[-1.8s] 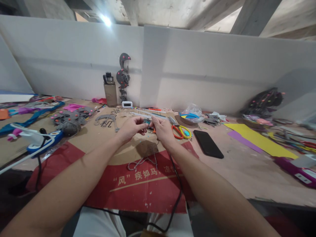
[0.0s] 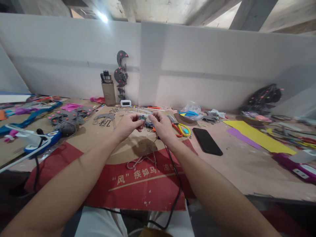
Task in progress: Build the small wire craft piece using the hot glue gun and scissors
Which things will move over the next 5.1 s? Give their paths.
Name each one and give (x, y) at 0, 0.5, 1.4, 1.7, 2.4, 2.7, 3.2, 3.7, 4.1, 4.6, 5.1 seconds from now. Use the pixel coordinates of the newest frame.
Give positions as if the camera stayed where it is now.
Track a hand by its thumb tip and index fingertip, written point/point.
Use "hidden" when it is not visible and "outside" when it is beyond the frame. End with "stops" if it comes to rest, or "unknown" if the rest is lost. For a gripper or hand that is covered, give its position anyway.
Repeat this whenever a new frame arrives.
right hand: (150, 115)/(149, 118) (148, 120)/(147, 122) (149, 117)/(148, 125) (149, 117)/(149, 126) (148, 118)/(149, 125) (148, 117)/(147, 126) (145, 120)/(148, 126) (149, 120)/(151, 124) (147, 119)/(149, 124) (147, 121)/(148, 124) (149, 118)/(150, 121)

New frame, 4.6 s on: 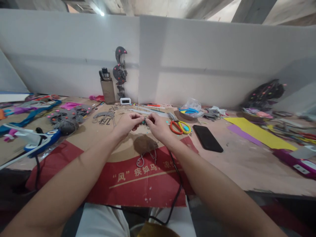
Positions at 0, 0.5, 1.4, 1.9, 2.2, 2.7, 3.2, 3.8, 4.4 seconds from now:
small teal craft piece wrapped in grey yarn: (144, 120) (146, 119) (148, 118) (148, 117) (147, 120) (145, 120) (144, 118) (141, 119) (108, 101)
left hand: (146, 118)/(144, 121) (145, 118)/(143, 117) (145, 115)/(146, 118) (141, 115)/(136, 123) (145, 118)/(146, 120) (146, 118)/(144, 121) (145, 117)/(143, 120) (140, 116)/(139, 118) (107, 100)/(105, 101)
right hand: (146, 119)/(148, 122) (149, 116)/(150, 118) (150, 117)/(153, 118) (151, 115)/(155, 117) (149, 119)/(150, 120) (147, 121)/(147, 118) (146, 117)/(147, 117) (144, 119)/(146, 121) (151, 109)/(149, 114)

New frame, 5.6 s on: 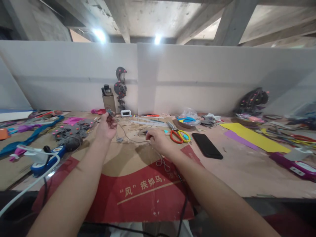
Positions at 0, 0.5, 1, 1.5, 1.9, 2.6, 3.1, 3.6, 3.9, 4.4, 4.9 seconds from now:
small teal craft piece wrapped in grey yarn: (110, 113) (136, 126) (135, 127) (136, 128) (140, 127) (139, 125) (137, 124) (134, 122) stops
blue hot glue gun: (157, 132) (157, 132) (157, 132) (157, 132) (157, 132) (155, 135) (156, 124) (153, 122) (150, 120) stops
left hand: (110, 112)/(110, 113) (136, 124)/(135, 126) (135, 124)/(134, 129) (136, 125)/(135, 128) (140, 126)/(139, 129) (138, 124)/(137, 126) (137, 123)/(136, 125) (134, 121)/(133, 123) (133, 120)/(133, 122) stops
right hand: (152, 138)/(147, 140) (145, 141)/(141, 142) (143, 147)/(139, 146) (143, 147)/(140, 147) (144, 141)/(140, 144) (159, 141)/(159, 140) (158, 133)/(158, 130) unknown

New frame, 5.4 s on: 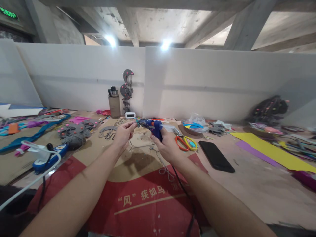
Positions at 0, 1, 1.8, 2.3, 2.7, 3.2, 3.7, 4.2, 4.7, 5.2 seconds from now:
small teal craft piece wrapped in grey yarn: (138, 123) (138, 122) (138, 123) (138, 122) (138, 122) (141, 124) (148, 129) (150, 131) (149, 133) (150, 134)
blue hot glue gun: (155, 126) (155, 126) (155, 125) (157, 124) (163, 127) (160, 137) (165, 135) stops
left hand: (138, 123)/(138, 123) (138, 123)/(137, 123) (139, 123)/(137, 123) (138, 123)/(137, 123) (138, 123)/(136, 123) (140, 125)/(140, 123) (146, 129)/(147, 129) (150, 130)/(147, 132) (150, 131)/(148, 132) (151, 133)/(149, 134)
right hand: (153, 135)/(152, 131) (153, 134)/(152, 130) (154, 134)/(152, 130) (154, 134)/(153, 129) (161, 132)/(160, 132) (163, 133)/(165, 132) (148, 134)/(154, 128) (153, 134)/(152, 135) (151, 134)/(153, 136) (152, 132)/(151, 131)

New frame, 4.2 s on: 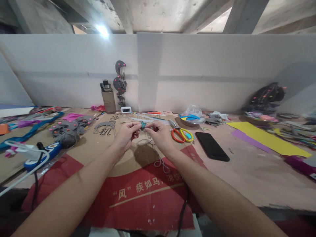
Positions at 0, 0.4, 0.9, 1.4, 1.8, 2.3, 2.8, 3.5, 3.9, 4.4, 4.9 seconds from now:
small teal craft piece wrapped in grey yarn: (143, 125) (142, 127) (144, 128) (145, 130) (146, 130) (145, 131) (144, 134) (144, 131) stops
left hand: (143, 124)/(141, 126) (143, 125)/(141, 127) (144, 127)/(143, 128) (146, 130)/(144, 131) (145, 129)/(146, 130) (146, 131)/(144, 132) (145, 132)/(144, 134) (145, 131)/(144, 132) (145, 130)/(143, 132) (145, 130)/(143, 132) (143, 129)/(141, 131)

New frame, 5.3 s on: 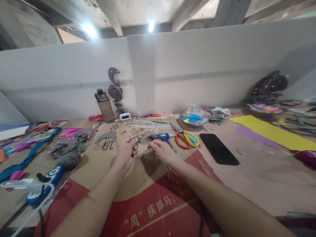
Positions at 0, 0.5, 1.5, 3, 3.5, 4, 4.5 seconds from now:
small teal craft piece wrapped in grey yarn: (139, 140) (144, 141) (146, 143) (149, 144) stops
left hand: (140, 138)/(136, 140) (144, 141)/(141, 142) (147, 143)/(144, 144) (143, 137)/(147, 144) (139, 140)/(139, 142) (135, 133)/(134, 143) (147, 143)/(148, 143)
right hand: (150, 142)/(150, 149) (147, 148)/(148, 144) (152, 139)/(150, 139) (152, 142)/(152, 145) stops

